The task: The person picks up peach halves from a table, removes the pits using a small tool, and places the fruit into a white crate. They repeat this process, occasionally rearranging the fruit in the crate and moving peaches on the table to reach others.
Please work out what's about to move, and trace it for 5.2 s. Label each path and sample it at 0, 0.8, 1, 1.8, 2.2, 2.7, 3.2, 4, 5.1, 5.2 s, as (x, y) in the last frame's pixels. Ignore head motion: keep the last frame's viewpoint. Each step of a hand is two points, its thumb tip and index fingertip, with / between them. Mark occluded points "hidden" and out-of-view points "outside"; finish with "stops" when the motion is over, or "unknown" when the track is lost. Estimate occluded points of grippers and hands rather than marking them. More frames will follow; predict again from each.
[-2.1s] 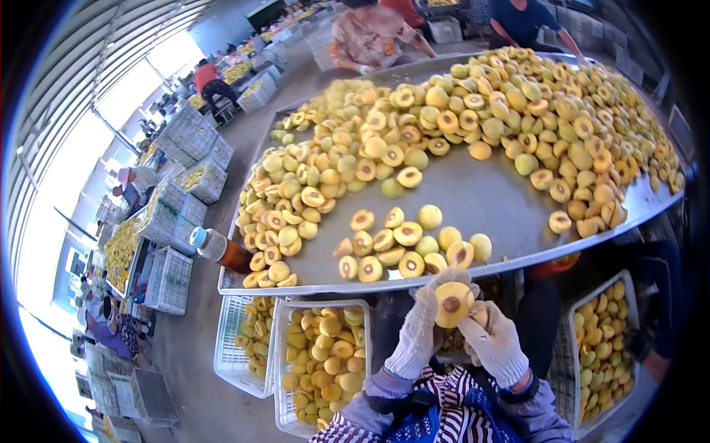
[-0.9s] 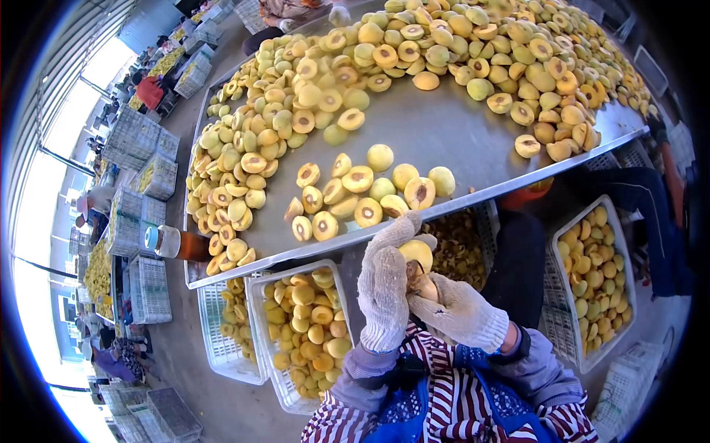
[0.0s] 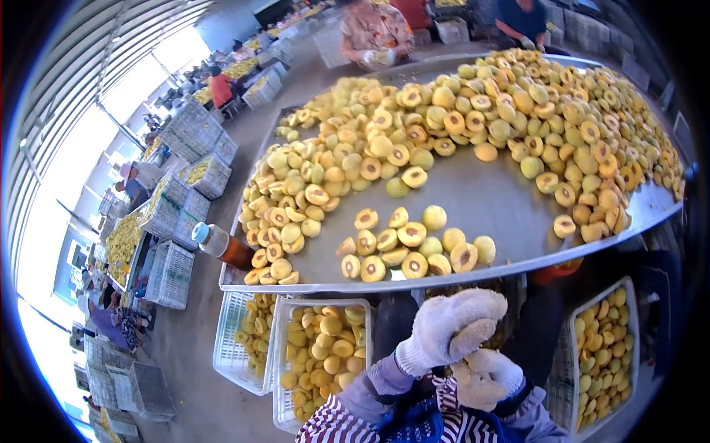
metal loop pitting tool: (468, 334) (453, 339) (465, 324) (463, 322) (464, 325) (471, 329) (466, 325) (482, 329) (497, 328) (478, 329)
yellow peach half: (414, 266) (423, 261) (422, 266) (457, 301) (471, 306) (455, 304) (472, 306) (488, 311) hidden hidden
left hand: (490, 324)/(497, 307) (425, 269)/(420, 250) (426, 274)/(415, 254) (431, 277)/(456, 272) (457, 291)/(465, 279) (449, 298)/(454, 280) (451, 298)/(465, 282) (483, 299)/(491, 292) (384, 297)/(383, 282) (404, 293)/(400, 274)
right hand: (466, 356)/(460, 377) (448, 353)/(452, 366) (461, 338)/(457, 350) (452, 335)/(456, 328) (450, 340)/(450, 342) (458, 336)/(456, 332) (454, 338)/(455, 332) (470, 335)/(466, 357) (488, 349)/(488, 362) (472, 345)/(472, 362)

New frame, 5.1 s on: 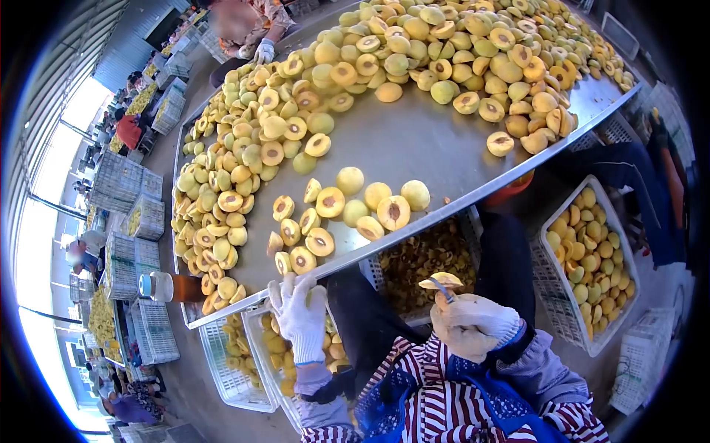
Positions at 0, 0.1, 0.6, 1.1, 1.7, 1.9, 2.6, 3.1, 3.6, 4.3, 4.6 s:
metal loop pitting tool: (445, 293) (423, 299) (414, 287) (403, 281) (413, 291) (413, 304) (433, 313) (424, 285) (400, 289) (410, 296) (431, 279)
yellow peach half: (369, 228) (369, 228) (365, 225) (379, 262) (400, 270) (410, 285) (346, 285) hidden hidden hidden hidden
greenish-yellow peach half: (355, 213) (355, 213) (355, 213) (355, 213) (355, 213) (355, 213) (355, 213) (346, 204) (352, 243) (392, 276) (402, 269)
left hand: (317, 288)/(310, 272) (336, 277)/(324, 259) (368, 223)/(354, 211) (342, 252)/(366, 227) (381, 271)/(390, 241) (394, 271)/(413, 250) (319, 267)/(345, 259) (371, 212)/(363, 194) (332, 234)/(356, 212) (360, 274)/(385, 242) (390, 269)/(390, 234)
right hand: (440, 321)/(447, 334) (422, 320)/(430, 337) (405, 309)/(412, 315) (388, 305)/(394, 301) (397, 312)/(404, 329) (402, 317)/(419, 343) (432, 336)/(429, 349) (421, 309)/(432, 326) (393, 310)/(402, 309) (394, 315)/(399, 319) (414, 292)/(412, 295)

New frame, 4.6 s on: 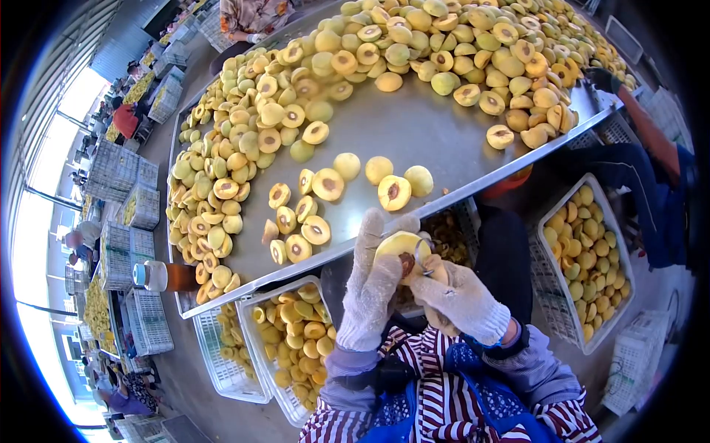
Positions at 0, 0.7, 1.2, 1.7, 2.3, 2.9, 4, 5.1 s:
metal loop pitting tool: (430, 268) (416, 279) (432, 279) (443, 293) (439, 284) (438, 257) (448, 278) (401, 299)
greenish-yellow peach half: (403, 257) (396, 264) (428, 253) (458, 268) hidden hidden hidden hidden
yellow peach half: (394, 192) (394, 192) (394, 192) (394, 192) (394, 192) (410, 188) (436, 248) hidden
left hand: (390, 257)/(389, 221) (370, 258)/(386, 232) (416, 274)/(410, 233) (430, 266)/(456, 245) (308, 269)/(307, 263) (417, 193)/(402, 178) (438, 243)/(430, 217) (312, 241)/(298, 239)
right hand: (414, 281)/(411, 285) (401, 299)/(404, 285) (416, 299)/(421, 320) (443, 300)/(465, 340) (438, 306)/(446, 328) (428, 279)/(426, 277) (432, 297)/(434, 314) (402, 322)/(412, 329)

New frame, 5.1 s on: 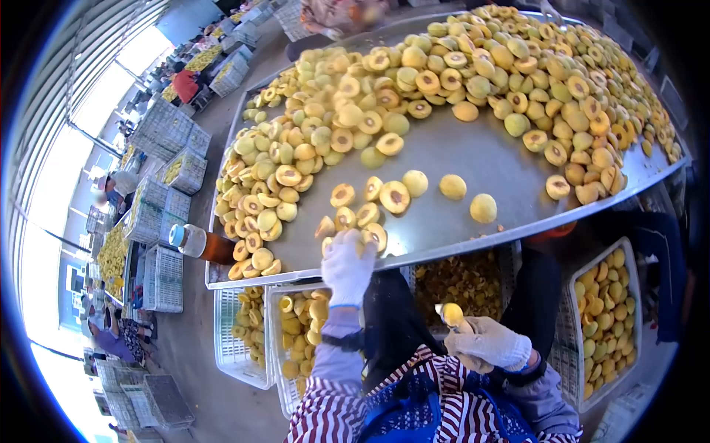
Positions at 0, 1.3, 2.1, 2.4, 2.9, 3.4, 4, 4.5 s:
metal loop pitting tool: (453, 319) (458, 303) (469, 306) (486, 303) (492, 296) (499, 274) (467, 299) (449, 311)
yellow peach half: (374, 237) (453, 285) (472, 281) (472, 281) (472, 280) (464, 313) (430, 290) (433, 297)
left hand: (372, 247)/(358, 242) (430, 273)/(455, 252) (460, 280)/(470, 256) (481, 270)/(485, 256) (452, 281)/(459, 240) (467, 327)/(461, 294) (426, 288)/(423, 271) (400, 285)/(437, 270)
right hand: (449, 340)/(454, 348) (445, 323)/(448, 306) (453, 326)/(451, 337) (466, 322)/(470, 336) (473, 307)/(470, 322) (486, 286)/(488, 298) (453, 321)/(457, 317) (437, 330)/(449, 318)

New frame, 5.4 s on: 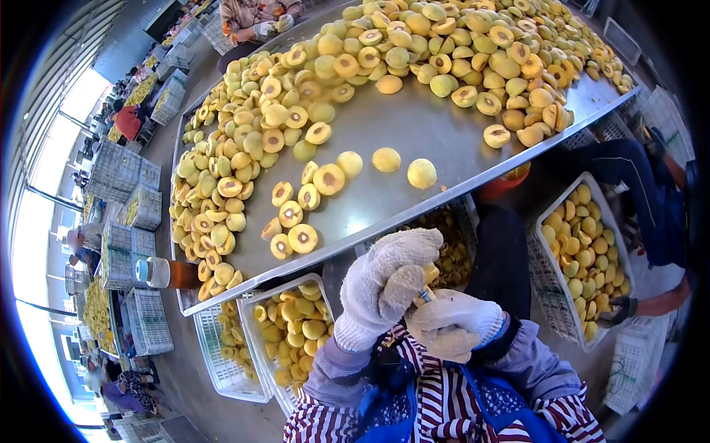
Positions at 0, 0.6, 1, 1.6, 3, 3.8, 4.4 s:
metal loop pitting tool: (425, 295) (419, 282) (428, 273) (393, 268) (415, 287) (428, 269) (431, 272)
yellow peach half: (429, 272) (420, 266) (329, 282) hidden hidden hidden hidden
yellow peach half: (303, 238) (303, 238) (303, 238) (323, 229) (412, 253) (432, 252) (436, 250)
left hand: (415, 267)/(425, 249) (388, 234)/(430, 234) (310, 262)/(328, 262) (328, 229)/(308, 222) (399, 267)/(405, 231) (409, 234)/(439, 230) (442, 243)/(439, 222)
right hand: (414, 313)/(424, 336) (423, 308)/(420, 331) (420, 297)/(424, 311) (386, 290)/(394, 295) (404, 305)/(414, 331) (425, 289)/(434, 317) (424, 281)/(436, 316)

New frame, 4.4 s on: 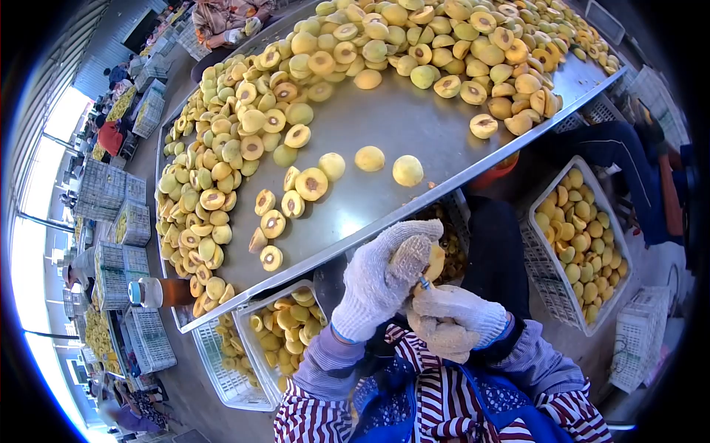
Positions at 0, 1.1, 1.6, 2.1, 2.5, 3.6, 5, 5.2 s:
metal loop pitting tool: (424, 284) (438, 279) (379, 293) (372, 282) (384, 283) (398, 284) (401, 277) (401, 273)
yellow peach half: (427, 260) (397, 258) hidden hidden hidden hidden hidden hidden
yellow peach half: (271, 258) (271, 258) (269, 257) (336, 259) (370, 268) (387, 264) hidden hidden
orange-yellow peach half: (257, 240) (257, 240) (257, 240) (257, 240) (257, 240) (257, 240) (251, 224) (275, 199)
left hand: (433, 254)/(429, 230) (351, 237)/(388, 222) (276, 259)/(255, 255) (304, 241)/(328, 226) (339, 257)/(366, 235) (356, 266)/(377, 233) (263, 222)/(248, 216) (286, 202)/(274, 192)
right hand: (417, 294)/(432, 329) (437, 307)/(444, 325) (376, 317)/(384, 321) (363, 307)/(371, 297) (374, 307)/(383, 291) (386, 308)/(392, 299) (400, 296)/(413, 303) (397, 293)/(410, 301)

